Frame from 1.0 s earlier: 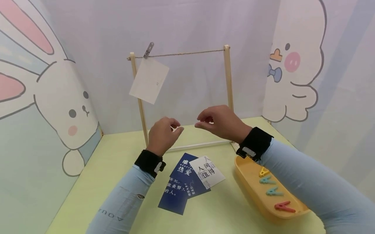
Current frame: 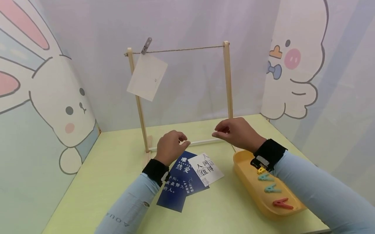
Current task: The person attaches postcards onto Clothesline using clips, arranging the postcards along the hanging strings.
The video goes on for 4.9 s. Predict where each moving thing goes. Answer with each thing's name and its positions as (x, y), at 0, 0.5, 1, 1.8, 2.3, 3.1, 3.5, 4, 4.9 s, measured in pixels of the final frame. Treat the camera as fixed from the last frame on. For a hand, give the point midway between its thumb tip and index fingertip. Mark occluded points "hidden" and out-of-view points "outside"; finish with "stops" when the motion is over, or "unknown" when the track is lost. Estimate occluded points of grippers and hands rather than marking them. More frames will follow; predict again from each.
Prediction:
left hand: (191, 141) (197, 147) (207, 151) (224, 158) (227, 159) (233, 160) (239, 167) stops
right hand: (216, 135) (224, 139) (235, 143) (248, 152) (253, 155) (257, 162) (259, 166) (260, 168) (263, 168)

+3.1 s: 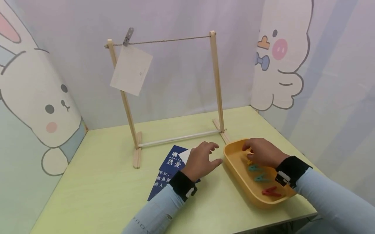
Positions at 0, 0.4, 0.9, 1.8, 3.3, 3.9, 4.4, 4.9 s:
yellow clip: (250, 160) (249, 158) (249, 160) (249, 160) (248, 156) (247, 151) (243, 144) (241, 140)
left hand: (223, 153) (229, 160) (229, 162) (229, 162) (229, 161) (225, 157) (219, 149) (214, 145)
right hand: (246, 154) (249, 158) (249, 160) (252, 159) (250, 157) (250, 152) (246, 146) (242, 143)

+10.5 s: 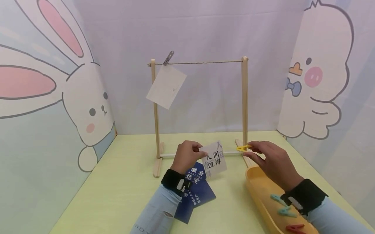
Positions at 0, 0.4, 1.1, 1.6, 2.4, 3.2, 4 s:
yellow clip: (243, 148) (241, 143) (236, 131) (231, 122) (219, 109) (212, 96) (206, 79)
white postcard with black Chinese characters: (213, 159) (211, 153) (204, 136) (201, 126) (195, 117) (192, 104) (188, 92)
left hand: (208, 152) (206, 146) (198, 132) (195, 124) (188, 115) (185, 102) (180, 89)
right hand: (249, 151) (247, 145) (242, 133) (236, 125) (223, 112) (217, 98) (211, 81)

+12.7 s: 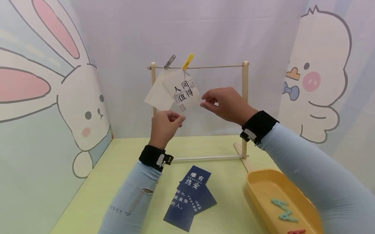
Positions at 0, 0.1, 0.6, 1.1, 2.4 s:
left hand: (186, 117) (187, 120) (197, 137) (207, 145) (237, 170)
right hand: (204, 105) (204, 107) (214, 120) (219, 131) (246, 163)

